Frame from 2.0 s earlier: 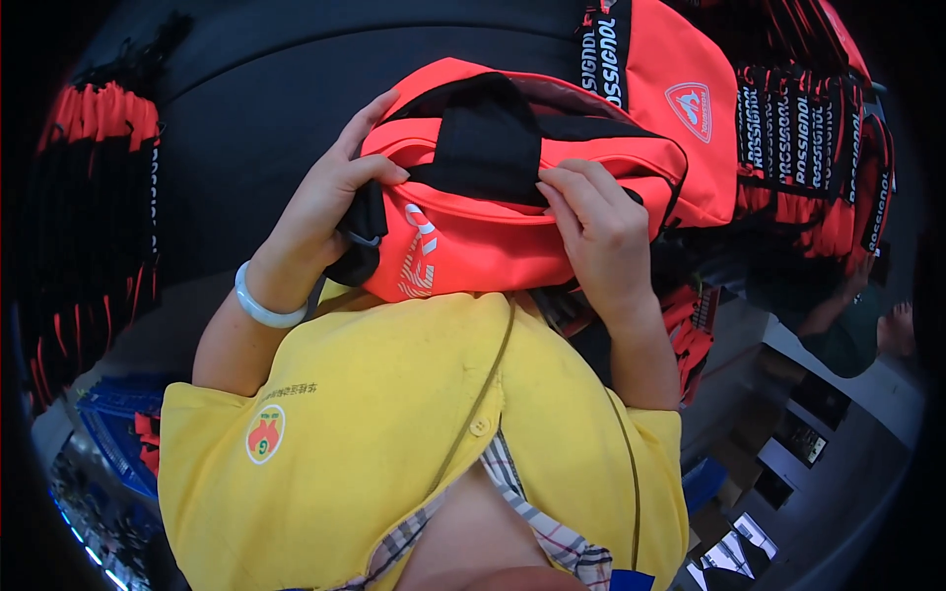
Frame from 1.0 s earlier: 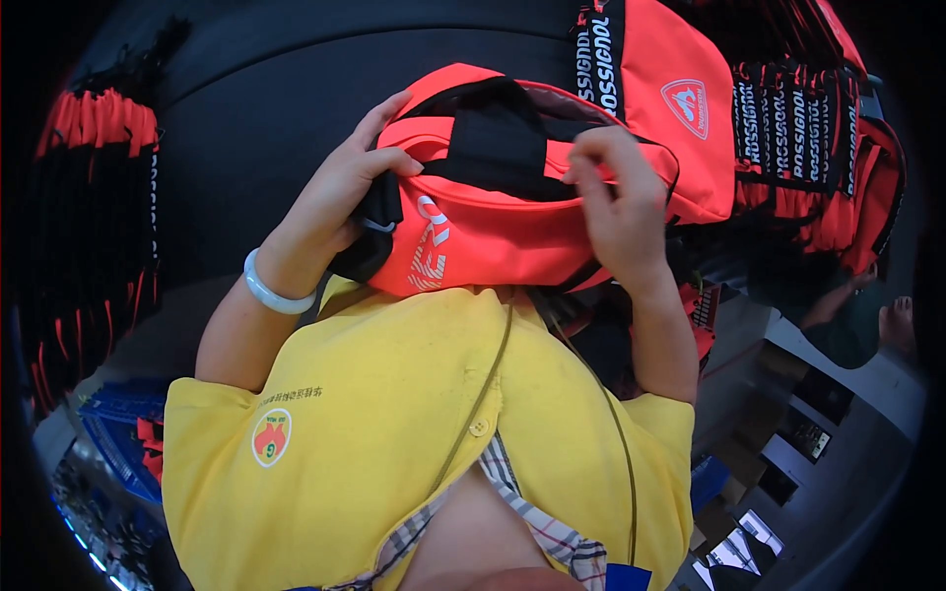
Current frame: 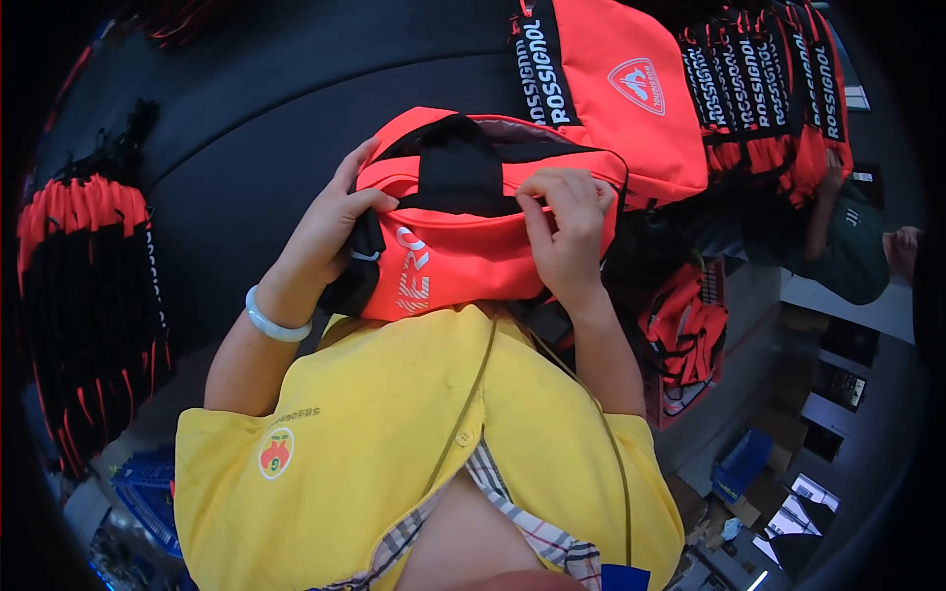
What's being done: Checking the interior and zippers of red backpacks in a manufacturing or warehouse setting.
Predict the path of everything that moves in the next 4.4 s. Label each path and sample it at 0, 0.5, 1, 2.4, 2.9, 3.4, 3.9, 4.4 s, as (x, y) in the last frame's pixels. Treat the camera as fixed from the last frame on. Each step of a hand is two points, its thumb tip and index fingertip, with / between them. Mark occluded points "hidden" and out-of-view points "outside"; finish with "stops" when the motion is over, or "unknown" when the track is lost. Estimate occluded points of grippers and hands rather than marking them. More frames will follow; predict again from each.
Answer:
red and black backpack: (473, 216) (475, 214) (482, 223) (502, 211) (493, 204) (469, 204) (510, 210) (519, 199)
left hand: (394, 199)/(385, 142) (396, 198)/(384, 146) (391, 203)/(379, 147) (497, 204)/(505, 186) (454, 132)/(444, 125) (413, 182)/(412, 128) (364, 182)/(363, 139) (387, 191)/(399, 124)
right hand: (522, 199)/(527, 191) (523, 229)/(524, 223) (507, 258)/(508, 249) (495, 256)/(502, 252) (493, 251)/(499, 246) (509, 200)/(518, 179) (479, 189)/(478, 183) (496, 203)/(494, 192)

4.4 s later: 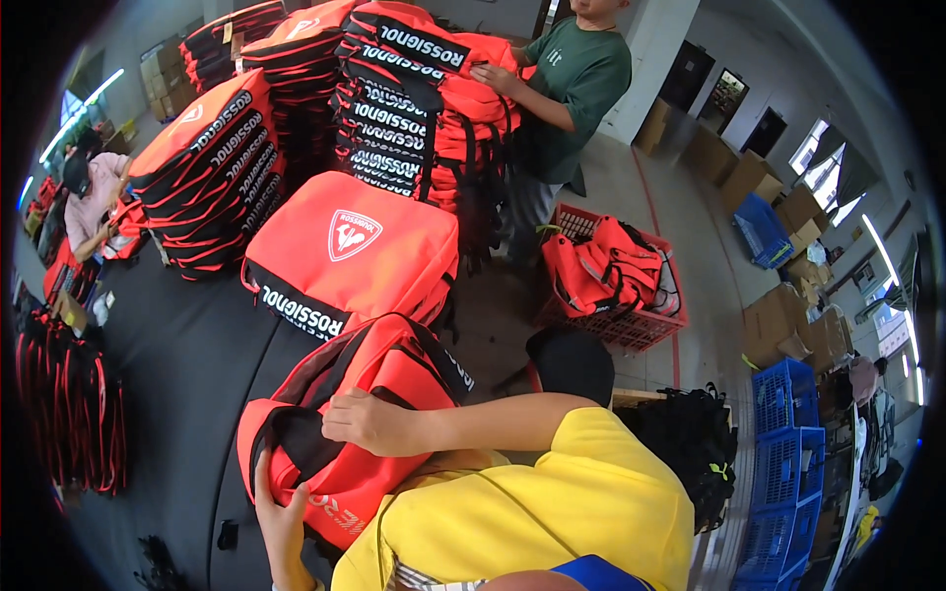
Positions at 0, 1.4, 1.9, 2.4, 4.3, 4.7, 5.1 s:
red and black backpack: (355, 417) (356, 416) (359, 404) (360, 412) (344, 431) stops
left hand: (301, 488)/(267, 450) (305, 483)/(277, 441) (312, 421)/(303, 408) (320, 427)/(309, 410) (322, 424)/(317, 422) (334, 426)/(327, 412) (335, 418)/(330, 414)
right hand: (343, 437)/(335, 434) (358, 434)/(350, 429) (324, 417)/(313, 408) (350, 485)/(343, 482) (357, 392)/(352, 372) (358, 380)/(352, 361) (357, 374)/(358, 355)

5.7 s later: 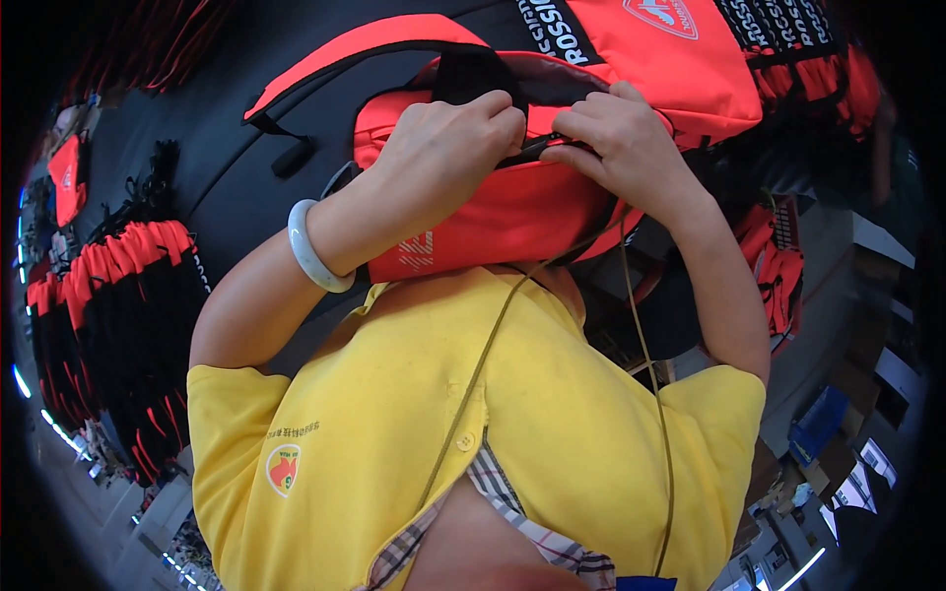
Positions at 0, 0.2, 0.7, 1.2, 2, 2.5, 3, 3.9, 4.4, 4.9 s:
red and black backpack: (503, 174) (505, 179) (532, 164) (547, 176) (531, 175) (526, 153) (506, 148) (472, 170) stops
small black thread snips: (553, 145) (552, 150) (561, 171) (569, 191) (535, 189) (495, 200) (456, 223) (530, 185) (499, 185) (499, 177)
left hand: (502, 145)/(499, 138) (501, 146)/(498, 139) (419, 172)/(424, 161) (409, 156)/(413, 159) (266, 195)/(282, 203) (366, 109)/(343, 108) (391, 124)/(403, 126) (404, 148)/(428, 145) stops
right hand: (548, 154)/(571, 136) (552, 161)/(576, 144) (508, 170)/(525, 148) (550, 185)/(569, 169) (513, 184)/(521, 170) (481, 193)/(467, 173) (461, 225)/(428, 188) (499, 195)/(531, 166) (473, 193)/(506, 175) (476, 186)/(506, 166)

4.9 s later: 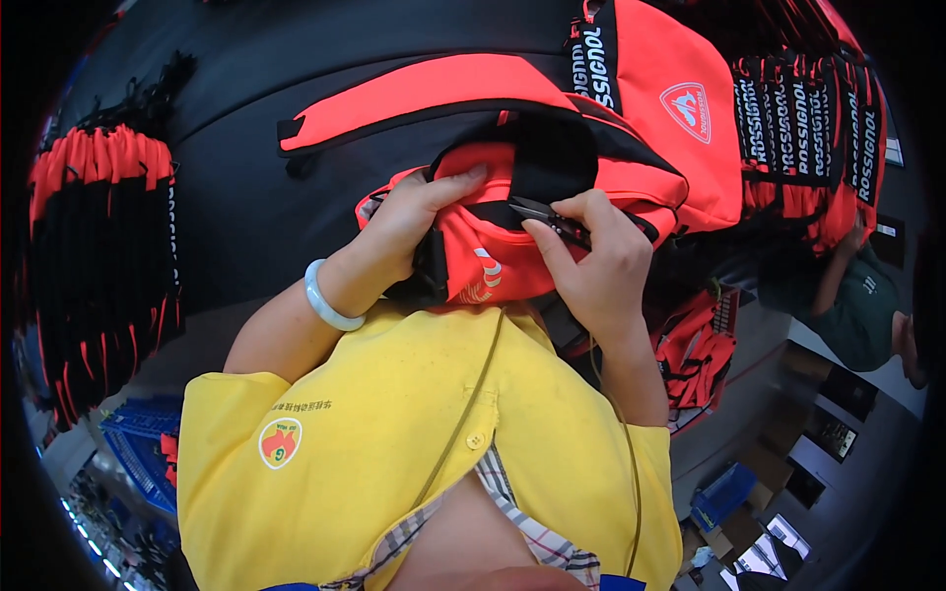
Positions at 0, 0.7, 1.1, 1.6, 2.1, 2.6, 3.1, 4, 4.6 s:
red and black backpack: (529, 207) (517, 185) (500, 193) (480, 182) (470, 183) (451, 155) (452, 187) (482, 193) (464, 193)
left hand: (482, 165)/(492, 171) (432, 136)/(457, 156) (420, 151)/(441, 163) (386, 157)/(409, 156) (386, 142)/(406, 149) (409, 153)/(368, 80) (400, 197)/(360, 131) (388, 193)/(355, 125) (391, 204)/(360, 126)
right hand: (533, 222)/(566, 215) (613, 303)/(618, 276) (497, 219)/(515, 187) (504, 212)/(528, 164) (503, 185)/(500, 131) (504, 154)/(514, 134) (470, 210)/(437, 164) (539, 209)/(533, 187) (460, 172)/(479, 155)

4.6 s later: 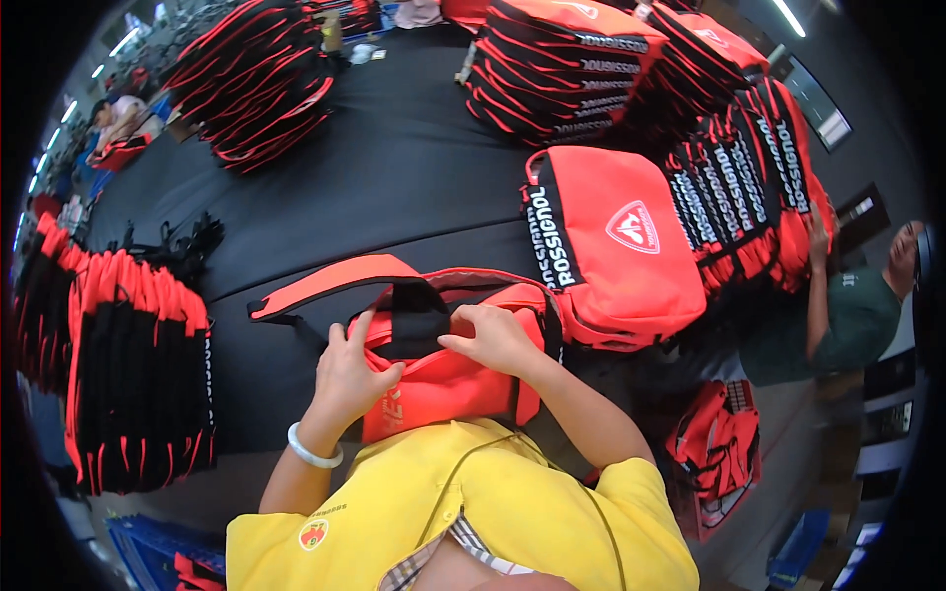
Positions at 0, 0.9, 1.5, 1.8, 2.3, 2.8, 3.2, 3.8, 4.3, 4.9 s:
red and black backpack: (451, 356) (449, 306) (453, 341) (457, 348) (445, 347) (436, 359) (439, 352) (420, 340) (414, 341) (426, 350)
left hand: (396, 369)/(366, 310) (493, 342)/(495, 324) (466, 367)/(480, 357) (464, 377)/(489, 369) (440, 397)/(465, 385) (452, 392)/(475, 357) (449, 375)/(466, 345) (414, 340)/(420, 323) (419, 337)/(425, 320) (423, 350)/(430, 327)
right hand: (445, 340)/(459, 324) (472, 231)/(484, 255) (519, 347)/(526, 308) (524, 321)/(527, 304) (492, 313)/(491, 334) (476, 342)/(467, 362) (479, 336)/(479, 328) (468, 386)/(468, 370) (484, 341)/(465, 324) (504, 361)/(497, 355)

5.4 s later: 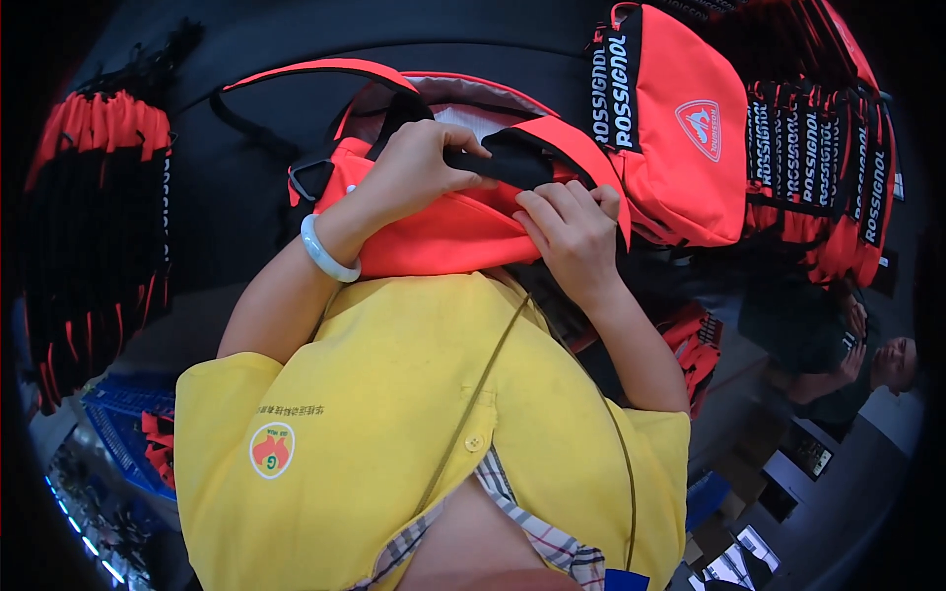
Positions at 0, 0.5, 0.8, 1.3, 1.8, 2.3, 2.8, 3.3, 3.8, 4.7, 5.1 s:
red and black backpack: (451, 182) (449, 181) (450, 177) (458, 177) (444, 185) (421, 200) (432, 193) (431, 190) (418, 184) stops
left hand: (480, 184)/(475, 161) (480, 177)/(470, 156) (473, 185)/(474, 153) (476, 210)/(482, 152) (455, 230)/(473, 180) (417, 214)/(436, 164) (462, 243)/(487, 175) (469, 237)/(471, 202) (468, 225)/(459, 195) (474, 223)/(470, 193) (476, 224)/(472, 194)
right hand: (522, 213)/(528, 199) (531, 201)/(529, 193) (613, 271)/(618, 278) (599, 230)/(603, 229) (536, 170)/(550, 146) (507, 273)/(515, 229) (511, 260)/(525, 235) (534, 229)/(534, 207) (536, 192)/(538, 183) (534, 199)/(529, 193) (528, 214)/(524, 193)

